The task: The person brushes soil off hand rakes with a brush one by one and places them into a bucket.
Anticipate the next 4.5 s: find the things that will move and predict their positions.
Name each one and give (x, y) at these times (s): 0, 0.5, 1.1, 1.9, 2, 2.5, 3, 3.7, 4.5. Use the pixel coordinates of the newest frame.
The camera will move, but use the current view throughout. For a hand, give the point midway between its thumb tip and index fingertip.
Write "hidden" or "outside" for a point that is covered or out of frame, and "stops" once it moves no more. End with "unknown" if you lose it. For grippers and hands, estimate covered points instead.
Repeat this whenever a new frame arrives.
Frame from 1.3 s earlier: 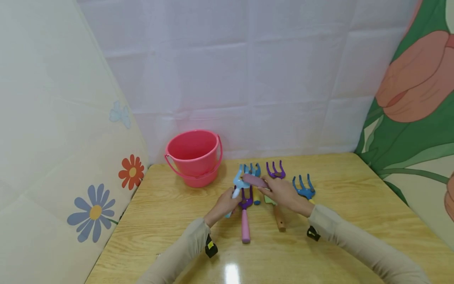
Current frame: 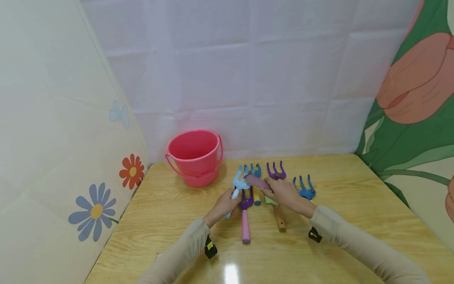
right hand: (265, 189) (264, 188) (266, 186) (264, 182) (264, 183) (263, 183) (260, 184) (259, 186) (258, 182)

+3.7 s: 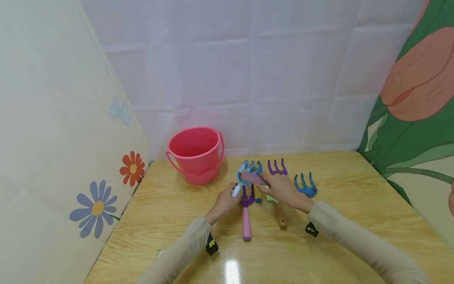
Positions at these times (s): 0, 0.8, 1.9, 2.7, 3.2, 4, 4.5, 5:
mauve scrubbing brush: (254, 179) (252, 175) (255, 179) (260, 184) (262, 182) (265, 182) stops
light blue hand rake: (238, 188) (238, 187) (235, 185) (231, 180) (231, 171) (216, 157) (203, 144) (201, 143)
left hand: (242, 195) (241, 196) (238, 194) (232, 185) (233, 177) (220, 156) (204, 142) (203, 141)
right hand: (261, 183) (259, 180) (262, 183) (267, 188) (270, 188) (272, 188) stops

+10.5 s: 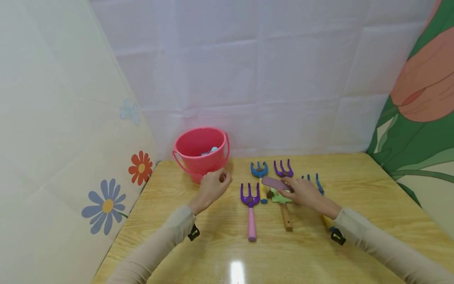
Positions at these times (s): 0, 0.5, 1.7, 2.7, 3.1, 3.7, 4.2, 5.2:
purple hand rake with pink handle: (251, 211) (251, 211) (251, 212) (247, 210) (245, 209) stops
left hand: (231, 179) (242, 197) (254, 217) (251, 216) (249, 214) (248, 211) (250, 205) (252, 205)

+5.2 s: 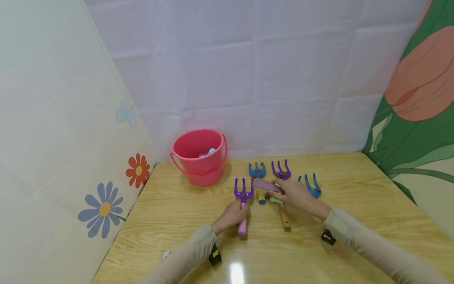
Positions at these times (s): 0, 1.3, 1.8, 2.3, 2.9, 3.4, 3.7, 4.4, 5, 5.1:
mauve scrubbing brush: (266, 185) (259, 188) (257, 191) (257, 191) (257, 190) (258, 191) (261, 188) (266, 187) stops
purple hand rake with pink handle: (243, 207) (245, 205) (245, 205) (245, 205) (245, 205) (245, 205) (245, 205) (240, 201) (233, 187) (232, 185)
left hand: (250, 206) (253, 205) (253, 202) (253, 204) (253, 202) (254, 203) (253, 204) (246, 203) (238, 191) (237, 189)
right hand: (273, 190) (266, 193) (263, 195) (265, 195) (264, 195) (265, 195) (268, 192) (274, 191) stops

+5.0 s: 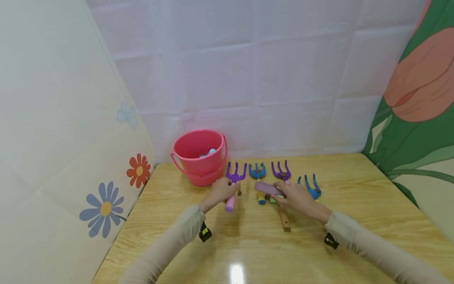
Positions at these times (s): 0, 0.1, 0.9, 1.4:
purple hand rake with pink handle: (233, 187) (232, 185) (228, 164) (218, 152)
left hand: (238, 191) (237, 189) (231, 168) (219, 153)

